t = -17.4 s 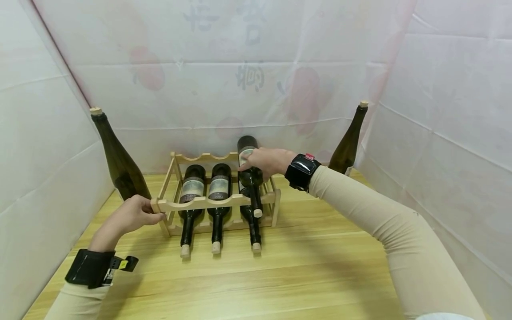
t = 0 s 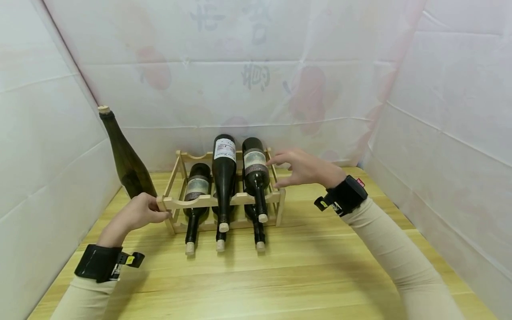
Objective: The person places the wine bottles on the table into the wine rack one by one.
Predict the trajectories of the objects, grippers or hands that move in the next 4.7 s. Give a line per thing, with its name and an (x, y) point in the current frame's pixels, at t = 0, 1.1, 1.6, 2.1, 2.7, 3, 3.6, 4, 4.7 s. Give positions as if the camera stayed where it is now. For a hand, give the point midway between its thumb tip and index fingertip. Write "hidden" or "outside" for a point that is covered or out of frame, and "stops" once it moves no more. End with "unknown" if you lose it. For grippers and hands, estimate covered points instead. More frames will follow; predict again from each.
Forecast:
left hand: (169, 220) (169, 220) (169, 219) (170, 220) (135, 188) (119, 168) (129, 165) (133, 172) (132, 171)
right hand: (273, 178) (280, 192) (280, 198) stops

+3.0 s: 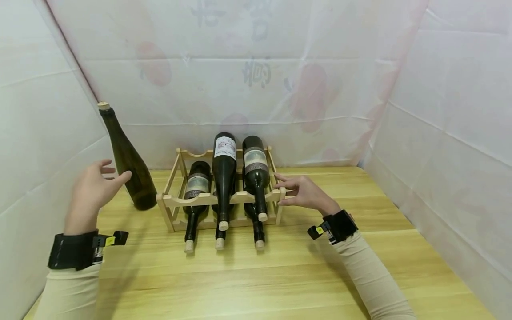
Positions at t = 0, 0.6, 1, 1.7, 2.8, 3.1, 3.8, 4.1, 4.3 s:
tapered olive green wine bottle: (130, 162) (130, 162) (130, 161) (129, 162) (135, 142) (146, 137) (173, 135) (184, 140) (188, 143)
left hand: (118, 166) (129, 162) (132, 169) (132, 168) (140, 150) (151, 146) (179, 140) (187, 142) (191, 143)

